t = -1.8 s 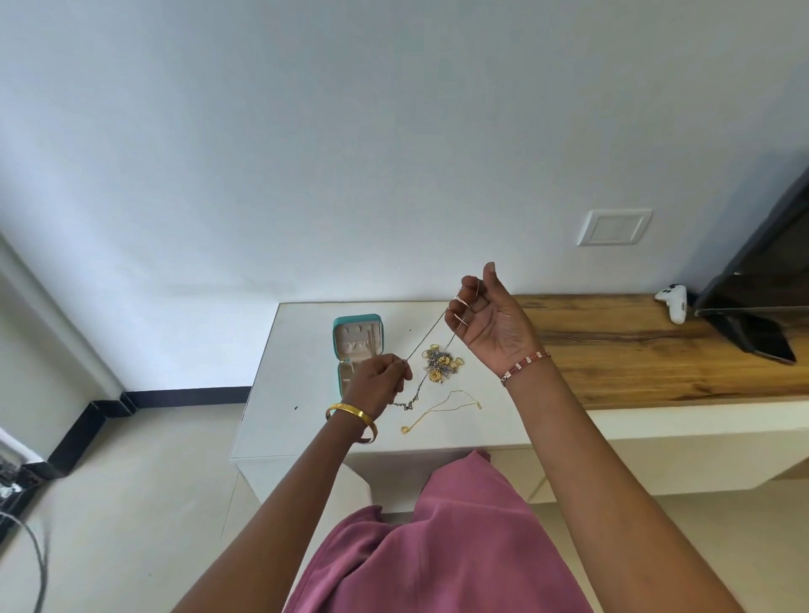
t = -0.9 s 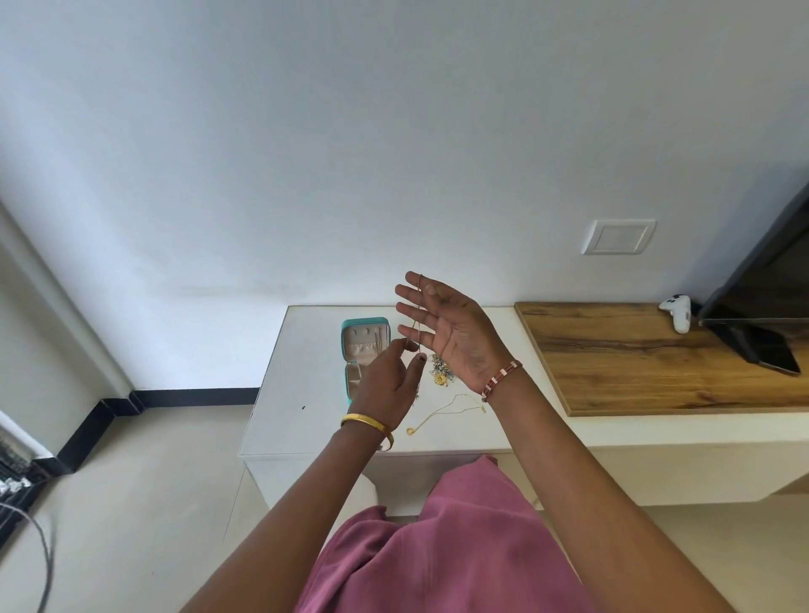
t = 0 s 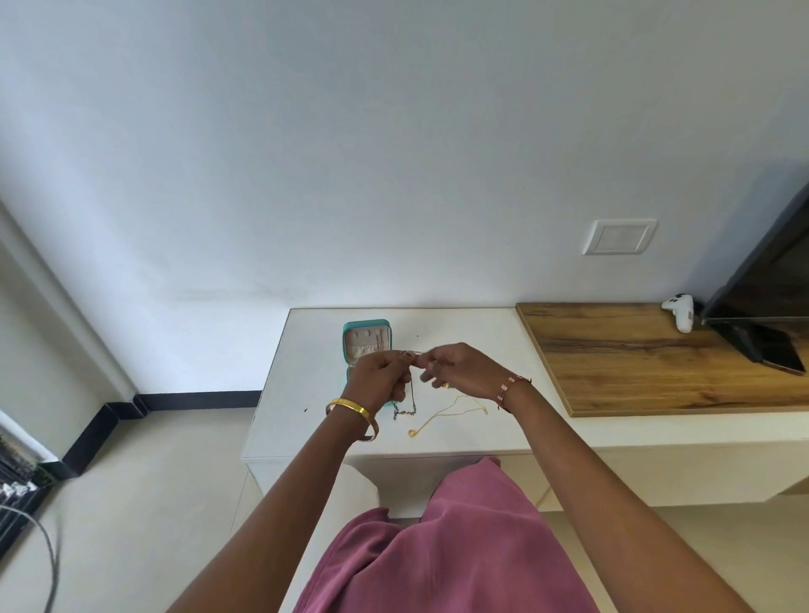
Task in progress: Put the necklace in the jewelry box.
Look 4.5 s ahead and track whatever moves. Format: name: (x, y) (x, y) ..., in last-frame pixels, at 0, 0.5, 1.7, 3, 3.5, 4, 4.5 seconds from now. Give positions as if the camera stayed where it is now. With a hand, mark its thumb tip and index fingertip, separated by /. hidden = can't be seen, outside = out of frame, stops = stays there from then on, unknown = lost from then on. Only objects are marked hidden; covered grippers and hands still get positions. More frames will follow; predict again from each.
dark rose-gold chain necklace: (411, 389) (409, 393) (417, 400) (412, 387) (411, 388) (392, 389) (367, 357)
left hand: (407, 354)/(423, 366) (401, 354)/(419, 365) (412, 358)/(425, 368) (397, 354)/(410, 363) (390, 350)/(398, 353) (374, 357)/(384, 360) (356, 343)/(363, 345)
right hand: (426, 365)/(416, 364) (427, 385)/(421, 386) (434, 361)/(424, 360) (426, 348)/(424, 361) (427, 348)/(420, 356) (396, 354)/(393, 356) (377, 337)/(375, 338)

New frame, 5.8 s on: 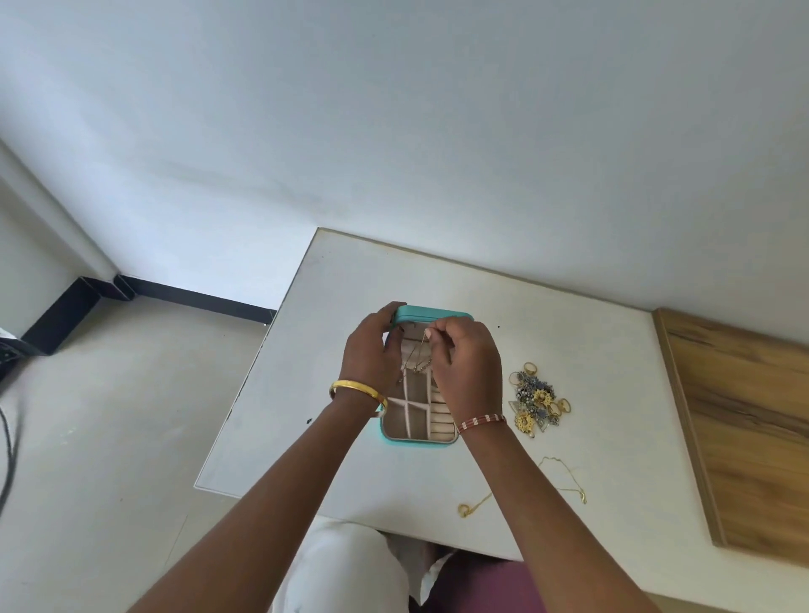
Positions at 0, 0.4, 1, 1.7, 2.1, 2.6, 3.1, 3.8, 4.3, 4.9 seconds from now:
teal jewelry box: (417, 375) (416, 372) (414, 369) (415, 374) (412, 373) (418, 372) (421, 371) (423, 356) (425, 355) (433, 353)
dark rose-gold chain necklace: (417, 356) (415, 354) (418, 350) (421, 357) (415, 353) (421, 351) (430, 357) (435, 347) (435, 350) (442, 349)
left hand: (395, 328)/(399, 302) (385, 330)/(390, 307) (386, 334)/(385, 309) (387, 338)/(388, 316) (389, 339)/(382, 314) (387, 337)/(381, 313) (389, 336)/(386, 316) (393, 338)/(390, 317) stops
right hand: (434, 329)/(431, 332) (430, 316)/(430, 321) (433, 317)/(438, 312) (422, 324)/(423, 319) (421, 322)/(425, 317) (426, 316)/(430, 316) (442, 335)/(444, 327) (416, 405)/(428, 382) (416, 402)/(429, 390) (422, 405)/(422, 395)

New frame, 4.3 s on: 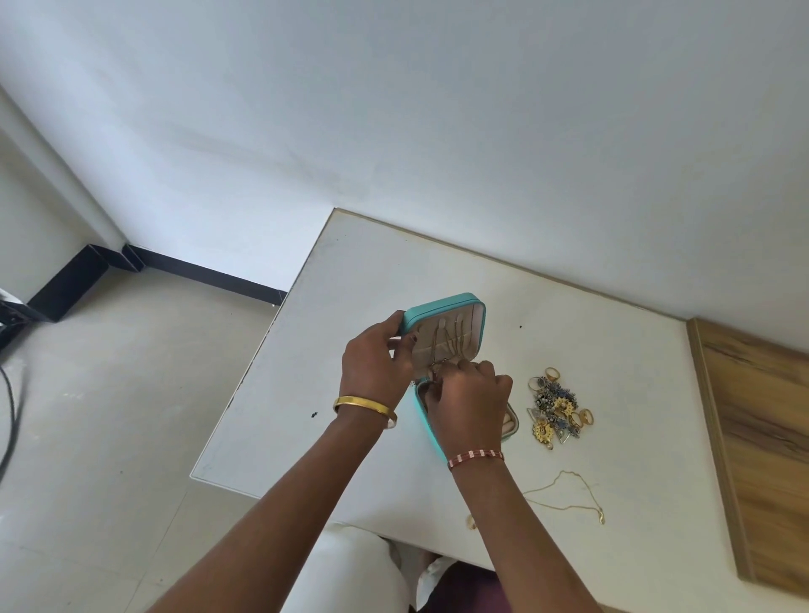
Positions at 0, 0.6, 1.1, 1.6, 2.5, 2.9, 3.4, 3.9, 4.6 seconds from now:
teal jewelry box: (446, 358) (454, 356) (463, 350) (467, 352) (467, 389) (464, 381) (470, 393) stops
dark rose-gold chain necklace: (453, 349) (460, 348) (471, 346) (475, 348) (473, 370) (475, 366) (475, 370) stops
left hand: (410, 332)/(405, 307) (421, 336)/(412, 310) (425, 339)/(423, 312) (432, 343)/(428, 315) (433, 345)/(433, 317) (435, 346)/(434, 315) (437, 347)/(438, 317) (427, 356)/(430, 326) (426, 354)/(434, 325)
right hand: (428, 402)/(443, 391) (434, 406)/(435, 395) (444, 416)/(446, 406) (456, 420)/(456, 402) (479, 366)/(476, 361) (453, 382)/(469, 374) (477, 373)/(482, 375) (457, 404)/(464, 400) (459, 408)/(470, 404)

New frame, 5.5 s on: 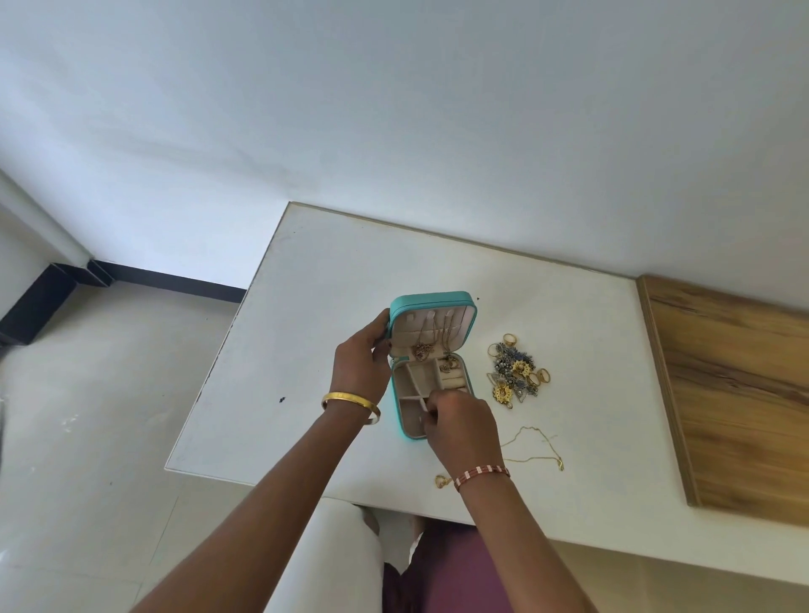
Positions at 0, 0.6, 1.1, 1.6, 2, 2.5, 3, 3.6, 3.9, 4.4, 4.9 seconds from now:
gold necklace with heart pendant: (520, 450) (520, 450) (520, 450) (517, 455) (523, 454) (591, 519) outside outside outside outside outside
left hand: (380, 340)/(388, 306) (385, 345)/(391, 316) (411, 381)/(419, 368) (487, 469)/(498, 459) (505, 475)/(510, 444) (548, 464)/(566, 469) (505, 458)/(533, 492) (409, 516)/outside outside (486, 572)/outside outside
right hand: (423, 398)/(424, 395) (420, 397)/(425, 397) (475, 404)/(475, 415) (529, 456)/(520, 445) (535, 459)/(525, 437) (607, 435)/(600, 440) (639, 488)/(656, 510) (757, 514)/outside (758, 557)/outside outside outside

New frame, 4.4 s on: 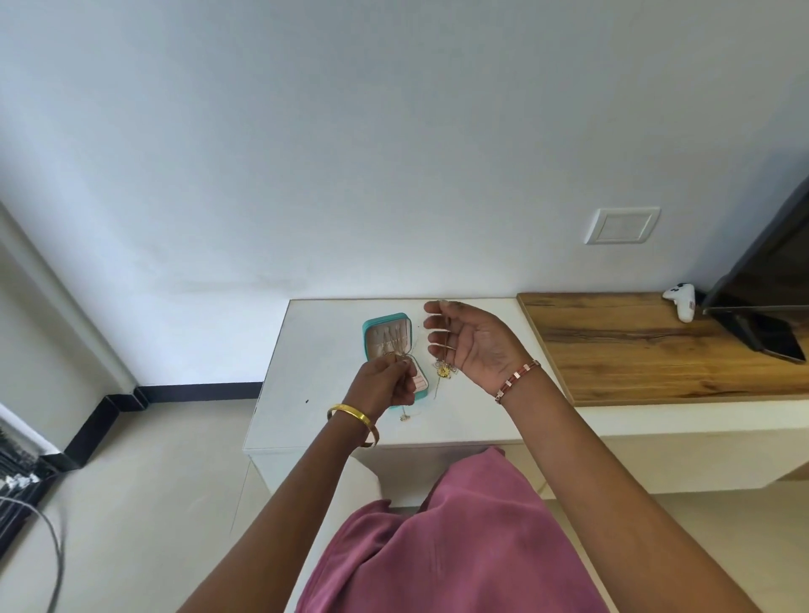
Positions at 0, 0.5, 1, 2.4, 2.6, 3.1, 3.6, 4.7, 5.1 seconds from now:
gold necklace with heart pendant: (427, 382) (426, 361) (428, 360) (417, 390) (421, 391) (430, 400) (441, 409) (425, 395) (413, 387)
left hand: (402, 362)/(416, 376) (415, 366)/(440, 369) (414, 354)/(438, 376) (407, 365)/(415, 366) (407, 364)/(414, 367) (403, 378)/(409, 385) (419, 388)/(436, 378) (404, 362)/(416, 367) (404, 359)/(416, 374)
right hand: (437, 307)/(423, 311) (422, 315)/(405, 308) (430, 338)/(399, 323) (419, 375)/(419, 378) (415, 369)/(419, 380) (416, 373)/(416, 385) (410, 370)/(415, 380) (426, 357)/(424, 370) (418, 359)/(416, 371)

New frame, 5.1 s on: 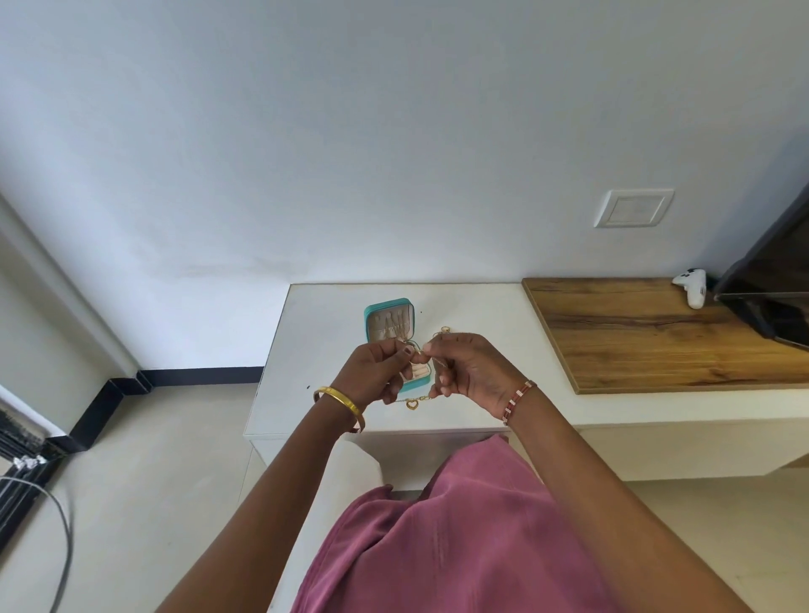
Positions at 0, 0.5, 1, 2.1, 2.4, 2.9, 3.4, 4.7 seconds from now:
teal jewelry box: (393, 335) (393, 335) (393, 335) (384, 353) (384, 355) (385, 350) (392, 351) (399, 355)
gold necklace with heart pendant: (416, 379) (400, 362) (391, 337) (370, 326) (373, 326) (376, 330) (383, 333) (386, 332)
left hand: (407, 347)/(418, 362) (392, 346)/(403, 357) (376, 334)/(383, 332) (365, 331)/(365, 320) (367, 336)/(369, 322) (367, 337)/(370, 322) (368, 339)/(369, 323) (370, 348)/(371, 343)
right hand: (421, 347)/(419, 360) (412, 346)/(412, 346) (398, 330)/(396, 330) (373, 315)/(374, 316) (375, 319)/(377, 318) (380, 318)/(382, 315) (385, 322)/(390, 321) (423, 353)/(420, 349)

